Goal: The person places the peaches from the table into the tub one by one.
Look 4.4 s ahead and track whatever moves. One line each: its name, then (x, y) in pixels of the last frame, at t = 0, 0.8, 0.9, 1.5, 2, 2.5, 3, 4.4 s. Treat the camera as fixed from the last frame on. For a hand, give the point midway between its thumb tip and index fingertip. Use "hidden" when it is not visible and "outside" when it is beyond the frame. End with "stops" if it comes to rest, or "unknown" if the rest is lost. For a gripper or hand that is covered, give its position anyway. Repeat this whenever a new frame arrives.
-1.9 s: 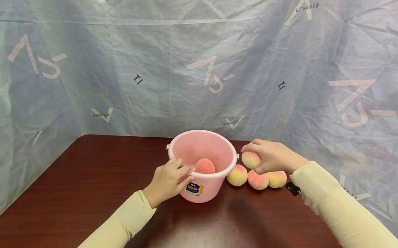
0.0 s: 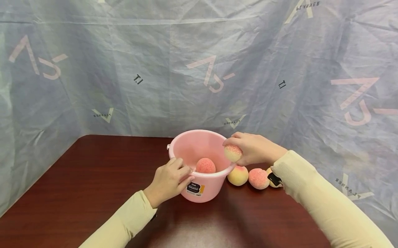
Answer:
pink and pale yellow peach: (233, 153) (226, 151) (226, 151) (219, 153) (212, 152) (208, 153) (208, 153) (204, 153)
right hand: (231, 155) (224, 153) (224, 154) (219, 153) (212, 153) (209, 155) (209, 152) (202, 152)

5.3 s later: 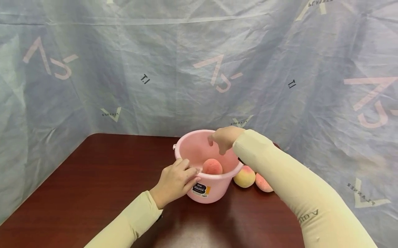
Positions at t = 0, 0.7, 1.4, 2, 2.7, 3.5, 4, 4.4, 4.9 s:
right hand: (217, 149) (227, 149) (239, 151) (249, 156) (259, 166) (251, 172) (248, 172) (245, 174) (242, 175)

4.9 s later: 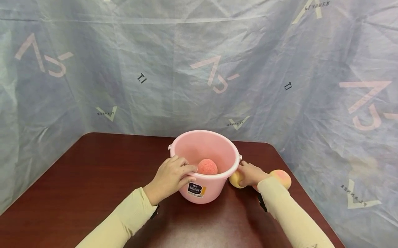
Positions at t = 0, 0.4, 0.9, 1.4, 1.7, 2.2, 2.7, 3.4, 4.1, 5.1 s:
yellow peach with pink blush: (238, 178) (238, 181) (238, 186) (240, 191) (240, 193) (241, 197) (243, 200) (246, 191) (252, 184) (259, 181)
right hand: (238, 176) (234, 180) (234, 187) (236, 194) (237, 195) (240, 199) (243, 202) (247, 191) (252, 185) (258, 183)

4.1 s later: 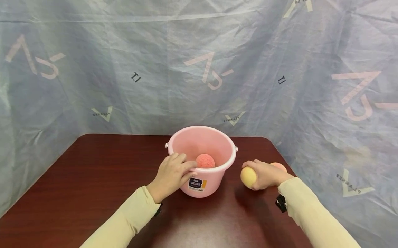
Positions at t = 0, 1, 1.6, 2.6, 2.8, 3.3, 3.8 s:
yellow peach with pink blush: (249, 177) (256, 174) (254, 167) (253, 158) (253, 157) (253, 157) (251, 153)
right hand: (250, 178) (256, 176) (255, 169) (253, 160) (252, 158) (253, 158) (252, 154)

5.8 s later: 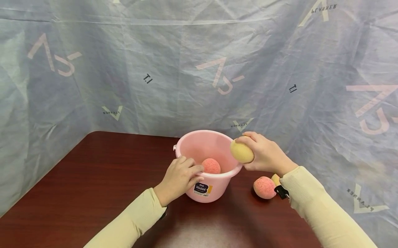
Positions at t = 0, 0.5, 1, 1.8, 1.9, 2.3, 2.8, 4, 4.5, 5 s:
yellow peach with pink blush: (243, 152) (242, 152) (235, 150) (227, 151) (226, 152) (224, 153) (222, 153) (218, 156) (217, 157) (213, 157)
right hand: (242, 153) (240, 153) (234, 152) (226, 153) (226, 153) (223, 154) (220, 155) (216, 158) (217, 159) (212, 158)

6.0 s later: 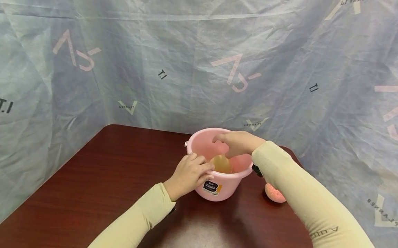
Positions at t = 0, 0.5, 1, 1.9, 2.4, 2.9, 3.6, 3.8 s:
yellow peach with pink blush: (221, 166) (227, 175) stops
right hand: (221, 149) (227, 150) (251, 150) (272, 157) (267, 174) (269, 184) (270, 190) (271, 192)

